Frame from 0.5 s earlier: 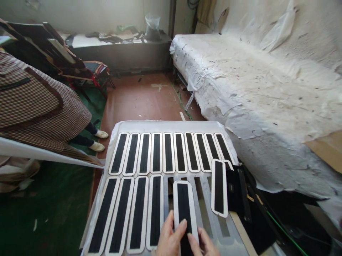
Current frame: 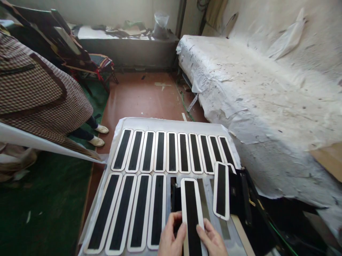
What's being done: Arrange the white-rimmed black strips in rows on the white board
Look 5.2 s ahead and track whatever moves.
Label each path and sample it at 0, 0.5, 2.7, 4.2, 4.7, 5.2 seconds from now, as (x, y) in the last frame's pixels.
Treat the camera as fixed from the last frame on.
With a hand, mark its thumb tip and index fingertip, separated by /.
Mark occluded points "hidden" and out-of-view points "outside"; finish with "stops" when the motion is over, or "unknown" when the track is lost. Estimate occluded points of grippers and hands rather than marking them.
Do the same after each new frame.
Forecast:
white-rimmed black strip: (192, 213) (187, 208) (177, 209) stops
white-rimmed black strip: (221, 190) (221, 190) (221, 186) (201, 213) (199, 208) (194, 210)
left hand: (185, 221)/(185, 217) (180, 229)/(181, 226) (169, 211)/(176, 197) (176, 203)/(182, 188) (180, 201)/(183, 188) (180, 199)/(182, 186)
right hand: (198, 225)/(194, 223) (188, 201)/(190, 204) (216, 183)/(228, 182) (197, 220)/(195, 218) (195, 217)/(190, 217) (200, 216)/(195, 203)

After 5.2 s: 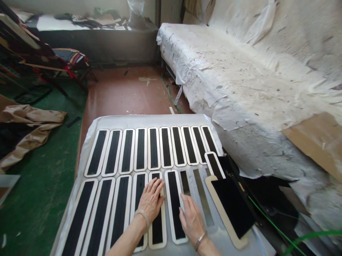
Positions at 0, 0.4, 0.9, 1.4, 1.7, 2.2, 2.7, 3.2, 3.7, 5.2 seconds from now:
white-rimmed black strip: (232, 206) (232, 206) (232, 206) (234, 198) (238, 200) (236, 207) (214, 210) (199, 195) (193, 200) (193, 199)
white-rimmed black strip: (215, 166) (215, 166) (215, 166) (215, 166) (215, 166) (215, 166) (215, 166) (215, 166) (215, 166) (222, 173)
left hand: (163, 195)/(165, 182) (164, 196)/(166, 182) (170, 203)/(172, 187) unknown
right hand: (183, 209)/(179, 197) (181, 206)/(179, 206) (180, 206)/(177, 203) (219, 212)/(228, 199) (230, 216)/(226, 202) (242, 211)/(235, 204) (218, 207)/(210, 207) (202, 191)/(197, 191) (196, 195)/(195, 199) (214, 184)/(215, 179)

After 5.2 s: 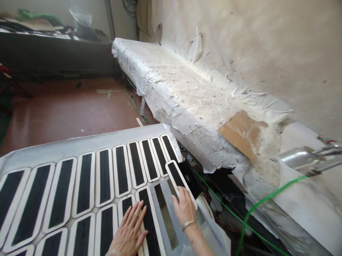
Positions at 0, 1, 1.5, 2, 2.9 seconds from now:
white-rimmed black strip: (180, 182) (206, 219) (160, 216) (153, 214) (158, 215)
left hand: (145, 228)/(148, 208) (146, 226)/(147, 207) (147, 227)/(147, 207) (147, 227)/(148, 207) (154, 221)/(156, 201)
right hand: (174, 197)/(175, 191) (197, 243)/(189, 240) (175, 214)/(176, 217) (169, 218)/(170, 220) (170, 211)/(168, 205)

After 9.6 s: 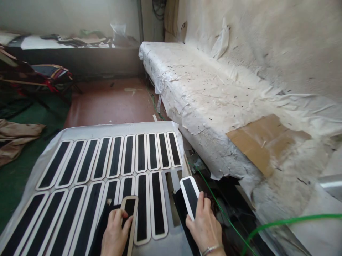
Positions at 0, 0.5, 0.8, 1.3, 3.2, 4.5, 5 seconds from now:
white-rimmed black strip: (191, 201) (174, 182) (173, 188) (168, 192) (179, 195) stops
white-rimmed black strip: (127, 224) (130, 213) (130, 214) (130, 214) (176, 201) (201, 197) (191, 199)
left hand: (130, 216)/(125, 220) (129, 213)/(129, 214) (129, 213)/(129, 214) (130, 213)/(129, 214) (171, 192)/(165, 190) (192, 178)/(188, 173) (185, 182)/(183, 178)
right hand: (193, 213)/(201, 194) (177, 193)/(186, 179) (175, 199)/(185, 186) (169, 197)/(178, 184) (196, 203)/(188, 191) (206, 197)/(199, 197) (194, 205)/(196, 214)

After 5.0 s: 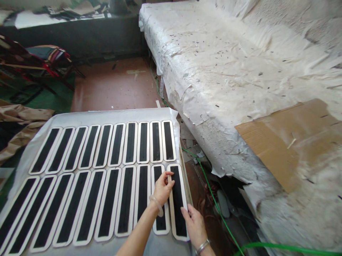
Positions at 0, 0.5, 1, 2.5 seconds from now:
white-rimmed black strip: (178, 201) (176, 199) hidden (176, 191)
left hand: (174, 181)/(174, 175) (168, 188)/(171, 177) (170, 192)/(172, 177) (175, 194)/(176, 178)

